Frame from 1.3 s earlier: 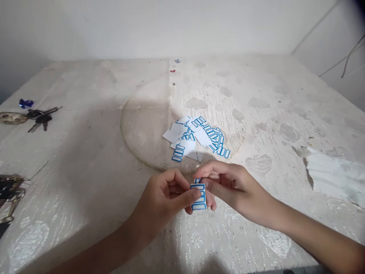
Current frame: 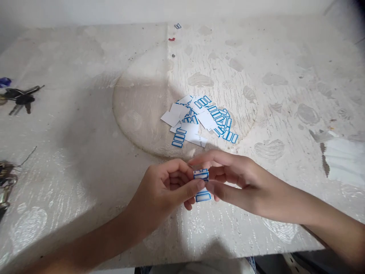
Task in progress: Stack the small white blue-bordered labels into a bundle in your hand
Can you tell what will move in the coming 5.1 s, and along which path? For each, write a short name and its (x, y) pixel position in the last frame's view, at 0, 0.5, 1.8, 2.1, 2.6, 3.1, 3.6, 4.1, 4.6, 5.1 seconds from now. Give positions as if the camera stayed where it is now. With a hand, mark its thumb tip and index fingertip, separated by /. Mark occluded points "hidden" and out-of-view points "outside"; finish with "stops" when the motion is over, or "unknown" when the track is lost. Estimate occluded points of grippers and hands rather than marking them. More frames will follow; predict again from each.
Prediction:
bundle of blue-bordered labels: (202, 186) (202, 169) (202, 171) (204, 180) (205, 184) (206, 186) (205, 179) (187, 163) (192, 170) (203, 182)
small blue-bordered label strip: (230, 136) (230, 136) (230, 136) (230, 136) (230, 136) (230, 136) (229, 136) (228, 135) (231, 139) (208, 188)
left hand: (207, 185)/(199, 187) (207, 184)/(202, 202) (206, 184)/(198, 205) (205, 188)/(196, 208) (209, 195)/(201, 213) (219, 197)/(223, 208) (209, 189)/(217, 193) (187, 160)/(198, 163) (190, 167)/(208, 172) (204, 179)/(224, 189)
right hand: (210, 189)/(189, 171) (212, 185)/(195, 159) (212, 186)/(187, 161) (205, 177)/(192, 171) (207, 175)/(206, 181) (212, 183)/(214, 191) (225, 166)/(217, 151) (229, 141)/(236, 138) (243, 131)/(239, 132) (213, 175)/(210, 182)

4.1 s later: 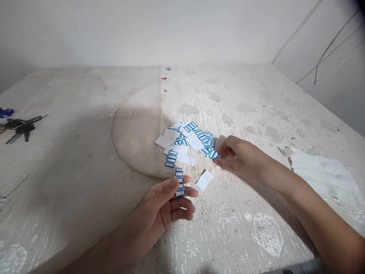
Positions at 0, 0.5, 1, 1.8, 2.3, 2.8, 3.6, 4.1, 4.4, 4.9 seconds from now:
bundle of blue-bordered labels: (180, 183) (185, 189) (194, 199) (182, 185) (178, 182) (181, 184) (193, 197) (195, 200) (195, 199) (197, 206)
small blue-bordered label strip: (205, 180) (205, 180) (205, 180) (205, 180) (204, 179) (202, 182) (198, 197) hidden hidden hidden
small blue-bordered label strip: (215, 155) (213, 160) (198, 204) hidden hidden hidden hidden hidden hidden hidden
left hand: (180, 180)/(190, 182) (183, 186)/(198, 190) (195, 196)/(212, 205) (179, 181)/(193, 184) (175, 178)/(190, 180) (179, 179)/(193, 183) (193, 191)/(207, 204) (193, 194)/(208, 205) (195, 195)/(204, 212) (198, 204)/(209, 220)
right hand: (216, 160)/(221, 158) (220, 154)/(218, 155) (201, 192)/(199, 198) (211, 175)/(205, 171) (214, 176)/(211, 184) (210, 185)/(197, 152) (201, 195)/(196, 193) (200, 191)/(193, 195) (198, 195)/(187, 182) (201, 191)/(192, 177)

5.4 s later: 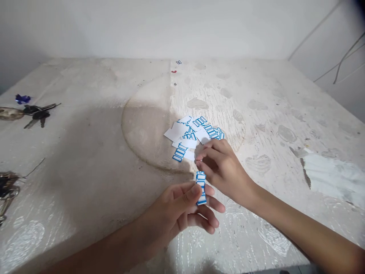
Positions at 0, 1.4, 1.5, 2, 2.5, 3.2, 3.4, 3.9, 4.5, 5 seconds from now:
bundle of blue-bordered labels: (201, 188) (199, 189) (199, 188) (202, 189) (203, 192) (205, 192) (203, 190) (210, 196) (209, 199) (203, 194)
small blue-bordered label strip: (195, 155) (203, 189) (203, 188) (203, 188) hidden hidden hidden hidden hidden hidden
left hand: (198, 185)/(215, 197) (194, 181)/(215, 194) (195, 181)/(215, 194) (199, 182)/(214, 197) (202, 185)/(220, 203) (208, 192)/(214, 212) (206, 193)/(205, 217) (210, 197)/(213, 229) (208, 196)/(212, 234) (205, 192)/(205, 218)
right hand: (201, 160)/(197, 160) (211, 177)/(203, 176) (210, 175)/(202, 174) (208, 176)/(201, 175) (209, 184)/(201, 182) (208, 184)/(205, 184) (207, 190)/(194, 178) (215, 207)/(202, 194) (216, 214)/(201, 196) (211, 192)/(198, 187)

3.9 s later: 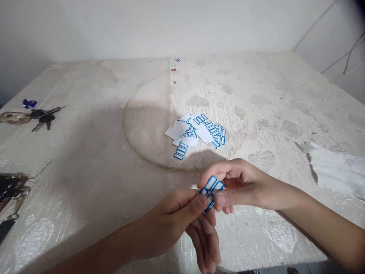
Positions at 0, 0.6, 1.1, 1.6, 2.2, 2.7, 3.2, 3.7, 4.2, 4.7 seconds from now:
bundle of blue-bordered labels: (210, 193) (210, 196) (204, 191) (207, 196) (212, 185) (211, 184) (208, 183) (208, 186) (206, 195) (203, 194)
left hand: (211, 193)/(214, 226) (209, 193)/(213, 230) (205, 189)/(206, 215) (200, 186)/(223, 216) (211, 199)/(224, 201) (211, 197)/(220, 198) (209, 191)/(217, 193) (209, 194)/(223, 200) (210, 195)/(212, 213) (204, 194)/(207, 209)
right hand: (215, 203)/(202, 191) (216, 211)/(202, 193) (212, 189)/(198, 184) (213, 184)/(204, 189) (215, 175)/(214, 182) (216, 176)/(211, 182) (213, 174)/(207, 184) (213, 177)/(207, 189) (210, 191)/(198, 194) (206, 192)/(202, 193)

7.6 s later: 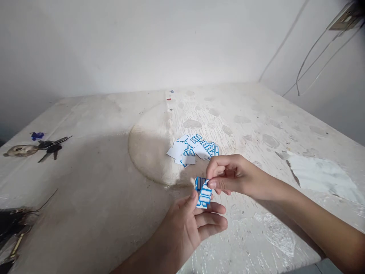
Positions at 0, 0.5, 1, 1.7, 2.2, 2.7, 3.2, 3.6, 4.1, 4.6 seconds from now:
bundle of blue-bordered labels: (200, 191) (203, 195) (207, 197) (212, 210) (216, 207) (216, 205) (216, 209) (216, 212) (209, 203) (207, 199)
left hand: (197, 189)/(212, 199) (197, 191)/(214, 203) (197, 192)/(219, 209) (202, 196)/(231, 228) (220, 223)/(238, 214) (215, 215)/(230, 231) (210, 216)/(237, 226) (210, 210)/(234, 226) (204, 197)/(223, 213) (203, 196)/(220, 207)
right hand: (207, 185)/(211, 186) (206, 191)/(213, 189) (210, 197)/(198, 187) (223, 215)/(208, 201) (223, 203)/(214, 198) (223, 202)/(214, 199) (221, 208)/(211, 207) (219, 214)/(209, 210) (212, 161)/(221, 160) (216, 158)/(220, 161)

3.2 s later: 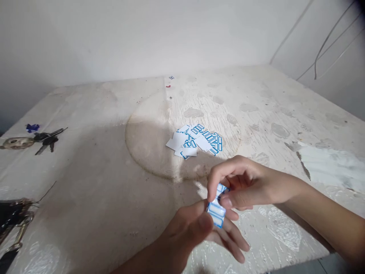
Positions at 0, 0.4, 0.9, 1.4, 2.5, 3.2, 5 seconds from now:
bundle of blue-bordered labels: (217, 206) (218, 210) (210, 199) (207, 194) (204, 191) (204, 188) (201, 186)
small blue-bordered label strip: hidden (213, 147) (213, 147) (215, 141) (207, 189) (205, 186) hidden
left hand: (211, 216)/(240, 224) (210, 207)/(237, 224) (204, 192)/(225, 210) (203, 191)/(222, 203) (197, 185)/(221, 194) (200, 185)/(215, 198) (205, 186)/(212, 203)
right hand: (224, 206)/(213, 205) (221, 213)/(209, 208) (213, 153)/(224, 152) (218, 150)/(222, 153) (211, 174)/(202, 179) (211, 176)/(205, 181) unknown

